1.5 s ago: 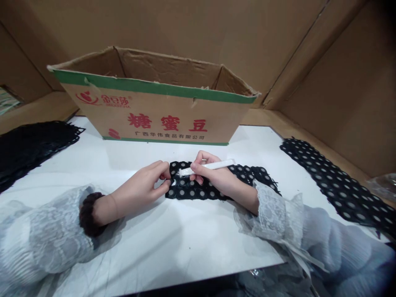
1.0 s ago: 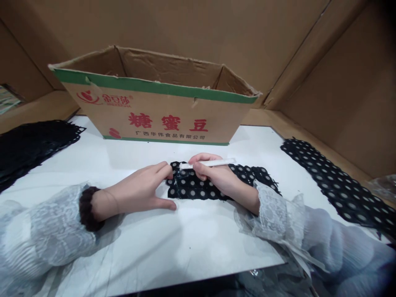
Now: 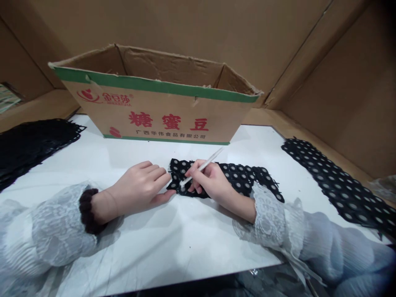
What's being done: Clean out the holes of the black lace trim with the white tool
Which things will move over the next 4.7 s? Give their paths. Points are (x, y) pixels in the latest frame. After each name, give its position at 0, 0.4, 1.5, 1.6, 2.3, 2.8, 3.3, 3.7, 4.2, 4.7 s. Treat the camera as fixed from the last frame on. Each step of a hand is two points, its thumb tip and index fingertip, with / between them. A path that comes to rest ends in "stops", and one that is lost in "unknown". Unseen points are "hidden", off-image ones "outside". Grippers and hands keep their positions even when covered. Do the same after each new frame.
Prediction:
white pen-shaped tool: (202, 167) (201, 166) (199, 165) (199, 165) (205, 163) (207, 167) (213, 160) (213, 160) (217, 160) (217, 163)
left hand: (172, 188)/(162, 186) (166, 187)/(168, 189) (169, 183)/(163, 191) (169, 183)/(163, 191) (167, 187)/(162, 190) (176, 165)/(175, 164) (177, 155)/(178, 152) (176, 154)/(181, 151) (186, 162)/(180, 169) (184, 158)/(179, 166)
right hand: (188, 169)/(190, 176) (187, 169)/(188, 175) (188, 161)/(196, 167) (188, 162)/(196, 167) (192, 164)/(197, 165) (196, 163)/(203, 164) (201, 155)/(205, 163) (200, 154)/(203, 164) (205, 155)/(207, 168) (202, 159)/(205, 170)

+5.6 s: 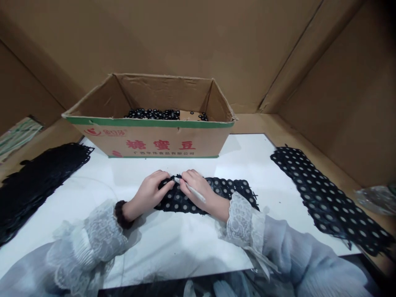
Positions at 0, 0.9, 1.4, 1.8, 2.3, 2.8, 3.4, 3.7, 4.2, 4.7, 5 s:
white pen-shaped tool: (191, 189) (200, 178) (196, 183) (192, 182) (199, 185) (194, 189) (195, 186) (195, 187) (186, 195) (189, 185) (187, 185)
black lace trim strip: (205, 195) (205, 193) (204, 192) (204, 189) (203, 191) (202, 192) (202, 190) (202, 191) (202, 190) stops
left hand: (174, 181)/(170, 184) (173, 184)/(171, 183) (174, 184)/(173, 182) (171, 183)/(173, 181) (170, 182)/(175, 178) (170, 190)/(172, 177) (170, 189)/(167, 177) (170, 189)/(168, 177) (169, 191)/(164, 179) (168, 182)/(160, 170) (162, 190)/(164, 173)
right hand: (180, 179)/(181, 186) (190, 175)/(196, 187) (185, 177)/(192, 189) (184, 174)/(187, 186) (186, 180)/(190, 195) (182, 186)/(189, 201) (183, 181)/(188, 196) (184, 184)/(189, 197) (179, 190)/(178, 187) (176, 182)/(181, 183) (180, 183)/(182, 183)

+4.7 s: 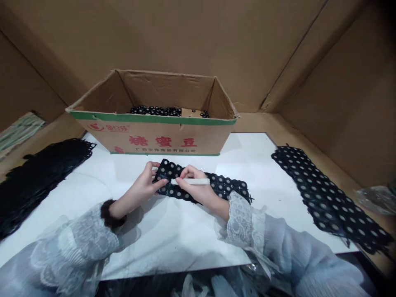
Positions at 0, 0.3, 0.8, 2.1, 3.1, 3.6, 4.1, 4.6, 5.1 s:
white pen-shaped tool: (191, 181) (189, 182) (187, 187) (184, 191) (184, 190) (183, 190) (181, 189) (180, 191) (181, 184)
left hand: (169, 179)/(161, 167) (164, 187)/(165, 170) (164, 187)/(161, 169) (165, 185)/(157, 172) (165, 193)/(162, 189) (162, 192)/(164, 189) (161, 192)/(162, 187) (160, 190)/(161, 187) (156, 191)/(160, 187)
right hand: (178, 178)/(183, 179) (181, 180)/(184, 180) (182, 184)/(186, 195) (178, 188)/(181, 195) (177, 190)/(178, 197) (175, 188)/(180, 196) (179, 187)/(176, 197) (177, 192)/(176, 189) (187, 181)/(182, 182)

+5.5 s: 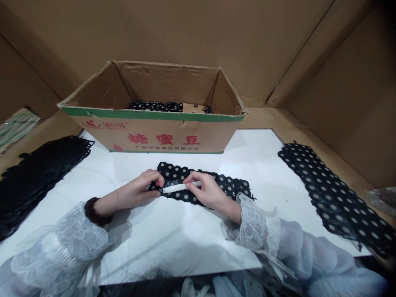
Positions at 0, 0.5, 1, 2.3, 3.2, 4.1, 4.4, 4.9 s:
white pen-shaped tool: (182, 186) (182, 191) (184, 191) (199, 173) (197, 178) (192, 179) (194, 181) (191, 178)
left hand: (159, 191)/(161, 188) (160, 191)/(161, 189) (158, 190)/(162, 190) (167, 169)/(170, 170) (171, 172)/(171, 171) stops
right hand: (188, 184)/(184, 185) (186, 195)/(185, 192) (193, 194)/(189, 192) (207, 177)/(202, 172) (204, 182)/(202, 180) (197, 181)/(195, 179) (198, 184)/(192, 178) (193, 181)/(187, 174)

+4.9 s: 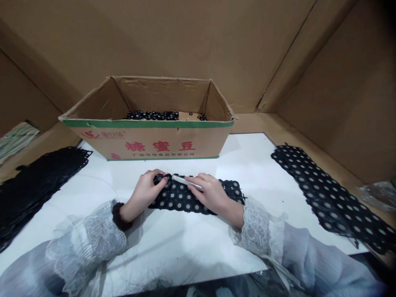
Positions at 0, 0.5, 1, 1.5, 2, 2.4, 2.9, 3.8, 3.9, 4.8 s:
white pen-shaped tool: (187, 182) (194, 168) (186, 179) (189, 182) (181, 187) (190, 181) (186, 186) (185, 188) (185, 188) (181, 189)
left hand: (168, 177)/(167, 177) (165, 174)/(165, 175) (164, 185)/(169, 173) (163, 182)/(168, 172) (164, 183)/(163, 173) (162, 187)/(162, 170) (158, 181)/(156, 170) (159, 184)/(158, 175) (161, 186)/(159, 180) (159, 183)/(158, 181)
right hand: (189, 186)/(184, 179) (200, 168)/(198, 165) (179, 184)/(180, 185) (178, 181)/(184, 183) (173, 184)/(176, 185) (180, 180)/(185, 177) (176, 186)/(180, 184) (174, 186)/(179, 185) (173, 187)/(177, 186) (168, 188)/(173, 191)

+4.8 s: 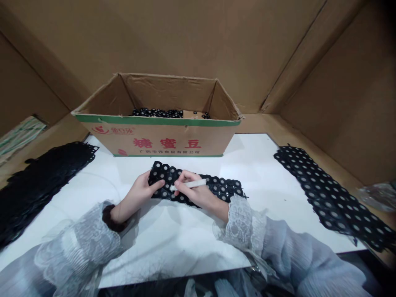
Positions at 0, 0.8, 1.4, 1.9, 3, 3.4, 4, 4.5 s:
white pen-shaped tool: (188, 185) (188, 189) (191, 188) (189, 192) (188, 179) (187, 176) (181, 181) (192, 174)
right hand: (176, 184)/(180, 187) (177, 187)/(181, 190) (178, 181)/(186, 188) (174, 188)/(181, 193) (177, 178)/(177, 178) (177, 173)/(177, 175) (170, 180)/(169, 183) (183, 169)/(184, 174)

